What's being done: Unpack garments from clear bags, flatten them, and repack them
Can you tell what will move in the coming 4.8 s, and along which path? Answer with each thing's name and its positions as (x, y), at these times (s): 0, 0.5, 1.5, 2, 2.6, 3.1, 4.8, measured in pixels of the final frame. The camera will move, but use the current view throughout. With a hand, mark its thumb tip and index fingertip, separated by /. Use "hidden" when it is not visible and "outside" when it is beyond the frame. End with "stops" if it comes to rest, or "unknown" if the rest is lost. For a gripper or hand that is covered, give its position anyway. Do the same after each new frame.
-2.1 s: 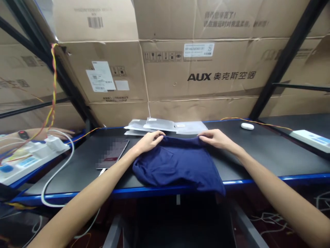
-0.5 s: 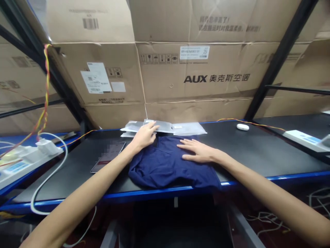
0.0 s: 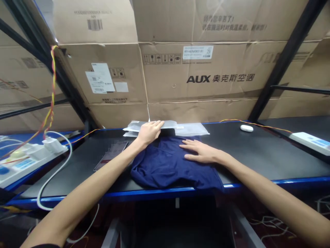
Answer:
clear plastic bag: (161, 125) (179, 140) (177, 141) (177, 141) (172, 140) (173, 139) (185, 129)
black garment: hidden hidden hidden hidden hidden (178, 144) (175, 157)
left hand: (159, 129)/(164, 123) (165, 154)/(179, 144) (156, 152)/(157, 153) (155, 149)/(156, 153) (146, 142)/(154, 142) (173, 149)/(181, 141) (157, 164)/(174, 163)
right hand: (186, 158)/(179, 146) (197, 145)/(194, 145) (164, 157)/(165, 155) (168, 153)/(170, 155) (195, 146)/(199, 150) (192, 147)/(196, 151) (202, 132)/(195, 131)

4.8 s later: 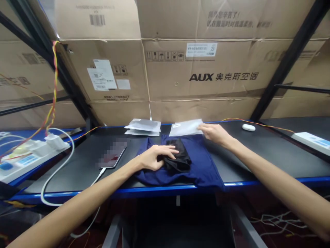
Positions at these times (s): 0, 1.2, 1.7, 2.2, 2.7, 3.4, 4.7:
black garment: (177, 156) (185, 147) (186, 146) (195, 148) (194, 148) (180, 147) (174, 149)
left hand: (160, 162)/(176, 161) (175, 159)/(186, 146) (174, 151)/(179, 150) (197, 156)/(195, 150) (188, 142)/(187, 143) (159, 152)/(157, 153) (149, 148)/(144, 143)
right hand: (204, 131)/(197, 130) (203, 149)/(196, 142) (204, 152)/(197, 144) (206, 145)/(198, 141) (203, 153)/(196, 141) stops

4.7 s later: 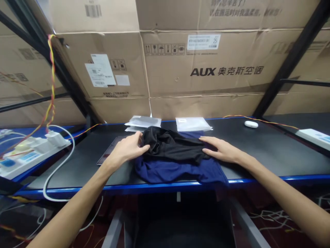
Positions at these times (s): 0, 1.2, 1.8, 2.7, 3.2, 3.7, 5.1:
black garment: (174, 146) (177, 149) (176, 154) (180, 151) (179, 153) (176, 153) (176, 154)
left hand: (148, 145)/(143, 140) (152, 164)/(155, 160) (136, 151)/(144, 151) (175, 131)/(170, 131) (150, 148)/(137, 150) (157, 134)/(156, 135) (142, 128)/(150, 119)
right hand: (204, 150)/(198, 139) (214, 164)/(205, 163) (219, 176)/(213, 178) (200, 128)/(201, 129) (199, 140)/(199, 142) (207, 184)/(188, 157) (182, 154)/(177, 142)

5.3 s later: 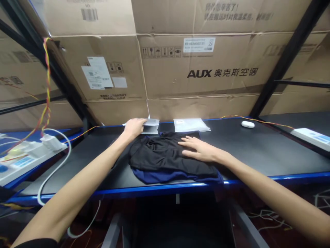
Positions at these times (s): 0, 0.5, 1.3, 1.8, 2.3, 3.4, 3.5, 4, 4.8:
clear plastic bag: (145, 123) (182, 135) (181, 140) (182, 140) (172, 137) (173, 136) (174, 136) (173, 135) (189, 124)
left hand: (142, 126)/(147, 121) (172, 141)/(180, 133) (161, 145)/(162, 148) (160, 147)/(163, 146) (150, 139)/(153, 143) unknown
right hand: (183, 154)/(178, 144) (194, 142)/(192, 126) (197, 149)/(188, 139) (165, 150)/(165, 151) (192, 147)/(190, 148) (190, 147)/(190, 149) (190, 147)/(191, 149) (191, 145)/(186, 141) (205, 128)/(202, 127)

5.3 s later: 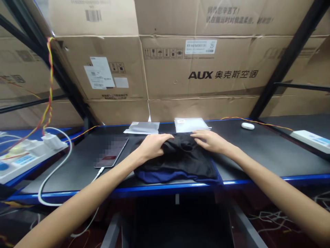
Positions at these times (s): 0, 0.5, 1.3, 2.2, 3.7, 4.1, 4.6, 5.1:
black garment: (176, 147) (181, 150) (193, 139) (186, 141) (169, 146) (171, 147) (172, 147) (173, 153)
left hand: (163, 147)/(174, 140) (175, 160)/(183, 144) (183, 143)/(184, 139) (178, 135)/(176, 138) (135, 145)/(136, 142) (149, 144)/(152, 142) (142, 155)/(145, 155) (154, 149)/(157, 149)
right hand: (197, 139)/(190, 136) (199, 148)/(192, 143) (202, 145)/(193, 142) (199, 150)/(194, 140) (201, 150)/(194, 142) (201, 150)/(194, 142) (212, 153)/(209, 153) (208, 152)/(203, 151)

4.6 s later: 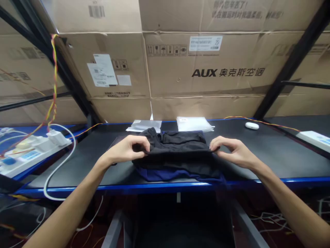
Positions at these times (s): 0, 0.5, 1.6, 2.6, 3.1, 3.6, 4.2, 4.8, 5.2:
clear bag with dark garment: (144, 125) (144, 125) (144, 125) (144, 125) (146, 123) (147, 121) (181, 135) (178, 136) (176, 136)
black garment: (176, 145) (177, 151) (179, 149) (178, 152) stops
left hand: (145, 153)/(148, 153) (157, 147)/(159, 148) (166, 125)/(167, 126) (170, 143)/(173, 137) unknown
right hand: (215, 152)/(212, 152) (211, 151)/(206, 150) (199, 131)/(200, 130) (183, 156)/(178, 141) (184, 155)/(178, 141) (187, 151)/(181, 139) (197, 137)/(199, 143) (193, 143)/(190, 136) (179, 143)/(174, 142)

